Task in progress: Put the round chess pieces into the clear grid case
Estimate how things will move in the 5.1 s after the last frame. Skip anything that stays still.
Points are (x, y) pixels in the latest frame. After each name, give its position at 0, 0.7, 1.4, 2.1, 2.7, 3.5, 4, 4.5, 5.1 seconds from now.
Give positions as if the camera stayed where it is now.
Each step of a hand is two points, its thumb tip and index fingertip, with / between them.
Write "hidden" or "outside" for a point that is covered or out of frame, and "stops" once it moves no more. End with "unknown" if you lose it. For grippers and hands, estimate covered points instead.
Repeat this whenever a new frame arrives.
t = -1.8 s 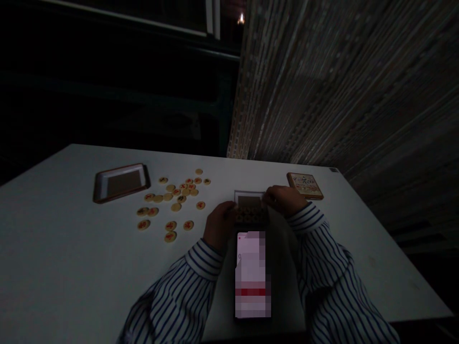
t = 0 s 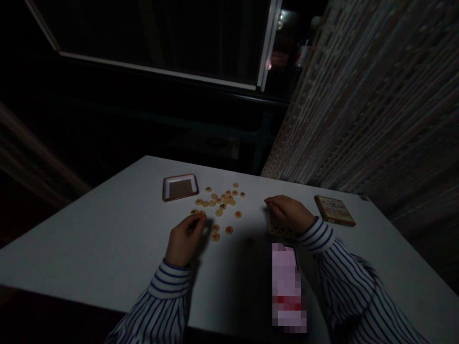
round wooden chess piece with dark character: (194, 212) (194, 212) (193, 215) (192, 213) (194, 211) (222, 213) (237, 215) (247, 214) (260, 214)
left hand: (207, 220)/(206, 218) (189, 213)/(189, 207) (193, 216)/(196, 209) (193, 214)/(194, 206) (195, 214)/(194, 201) (224, 217)/(224, 207) (239, 220)/(240, 209) (249, 219)/(247, 208) (262, 217)/(260, 208)
right hand: (271, 207)/(264, 202) (232, 212)/(232, 215) (211, 217)/(212, 220) (214, 218)/(212, 217) (226, 216)/(222, 213) (249, 217)/(243, 212) (261, 216)/(255, 211) (268, 212)/(265, 215) (274, 212)/(268, 212)

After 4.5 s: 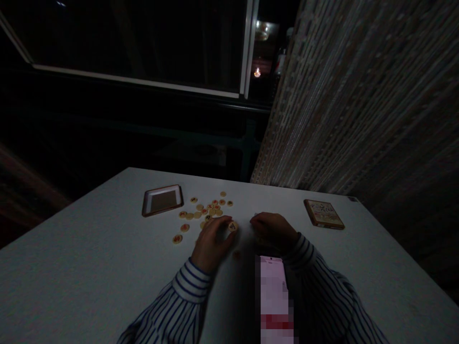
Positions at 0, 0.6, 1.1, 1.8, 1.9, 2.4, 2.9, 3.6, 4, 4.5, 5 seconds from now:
round wooden chess piece with dark character: (232, 226) (246, 225) (256, 221) (266, 219) (265, 217) hidden hidden hidden hidden hidden hidden
left hand: (233, 232)/(231, 220) (246, 229)/(245, 219) (255, 226)/(255, 216) (265, 224)/(265, 214) (263, 225)/(262, 215) (262, 228)/(263, 220) (259, 225)/(261, 220) (261, 226)/(260, 220) (260, 225)/(259, 223) (258, 224)/(258, 222) (257, 222)/(260, 219)
right hand: (253, 223)/(251, 226) (260, 222)/(254, 222) (264, 219)/(260, 221) (270, 216)/(268, 216) (270, 217)/(268, 218) (270, 220)/(267, 219) (269, 224)/(265, 219) (268, 226)/(261, 222) (267, 229)/(260, 225) stops

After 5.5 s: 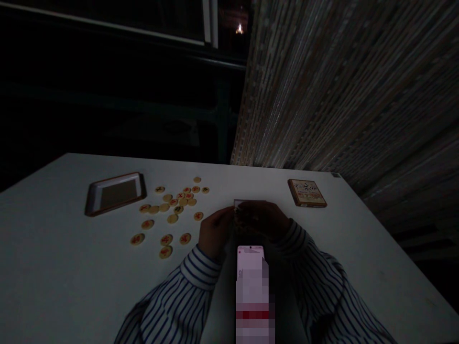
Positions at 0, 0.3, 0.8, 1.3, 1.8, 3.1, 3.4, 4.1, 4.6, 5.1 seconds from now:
left hand: (233, 213)/(236, 208) (234, 214)/(236, 209) (235, 214)/(236, 210) (235, 215)/(235, 210) (235, 215)/(236, 211) (235, 222)/(235, 213) stops
right hand: (242, 219)/(237, 212) (241, 220)/(237, 210) (241, 218)/(239, 212) (242, 218)/(238, 211) (248, 214)/(245, 207) (265, 210)/(261, 206) (266, 211)/(262, 207) (265, 213)/(263, 212) stops

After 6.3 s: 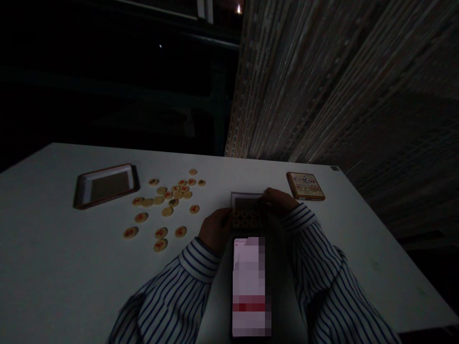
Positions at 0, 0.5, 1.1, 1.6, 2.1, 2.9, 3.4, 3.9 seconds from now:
left hand: (233, 216)/(235, 210) (233, 216)/(235, 211) (233, 217)/(235, 211) (233, 216)/(235, 211) (233, 216)/(234, 211) (232, 216)/(234, 209) (228, 227)/(229, 217) (234, 235)/(237, 221)
right hand: (261, 207)/(259, 205) (263, 208)/(259, 206) (263, 207)/(259, 206) (263, 207)/(259, 205) (263, 207)/(259, 205) (264, 198)/(261, 196) (276, 213)/(270, 206) (270, 227)/(266, 215)

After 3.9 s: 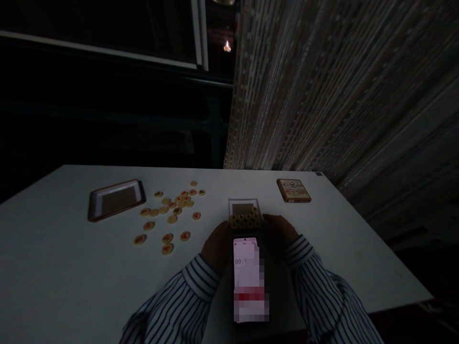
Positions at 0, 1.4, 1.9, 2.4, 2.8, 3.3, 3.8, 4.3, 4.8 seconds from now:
left hand: (233, 234)/(236, 223) (212, 248)/(215, 235) (208, 240)/(212, 234) (209, 243)/(210, 233) (207, 246)/(211, 237) (206, 247)/(211, 238) (207, 246)/(211, 237) (206, 245)/(210, 238) (190, 234)/(194, 228)
right hand: (265, 228)/(261, 217) (261, 227)/(258, 218) (244, 231)/(239, 221) (252, 227)/(248, 221) (250, 228)/(247, 226) (252, 228)/(249, 228) (251, 229)/(249, 232) (252, 230)/(250, 232) (251, 223)/(247, 219)

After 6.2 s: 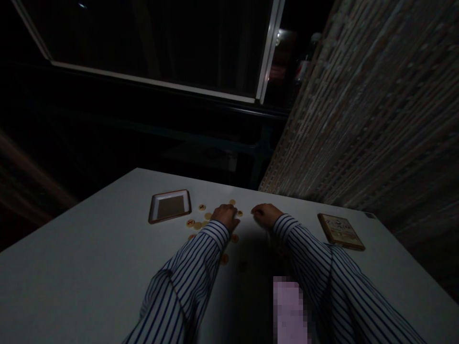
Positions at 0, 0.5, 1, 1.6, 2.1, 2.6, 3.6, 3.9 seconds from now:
round wooden chess piece with dark character: (240, 214) (240, 213) (240, 212) (241, 209) (251, 211) (262, 215) (274, 223) (282, 222)
left hand: (238, 220)/(237, 216) (241, 218)/(239, 213) (241, 214)/(240, 212) (243, 211)/(242, 206) (252, 214)/(253, 209) (264, 220)/(263, 211) (280, 230)/(273, 221) (288, 225)/(280, 219)
right hand: (256, 214)/(251, 213) (248, 213)/(242, 211) (247, 214)/(241, 213) (250, 211)/(241, 207) (261, 212)/(252, 208) (272, 217)/(262, 212) (285, 225)/(277, 222) (292, 224)/(283, 220)

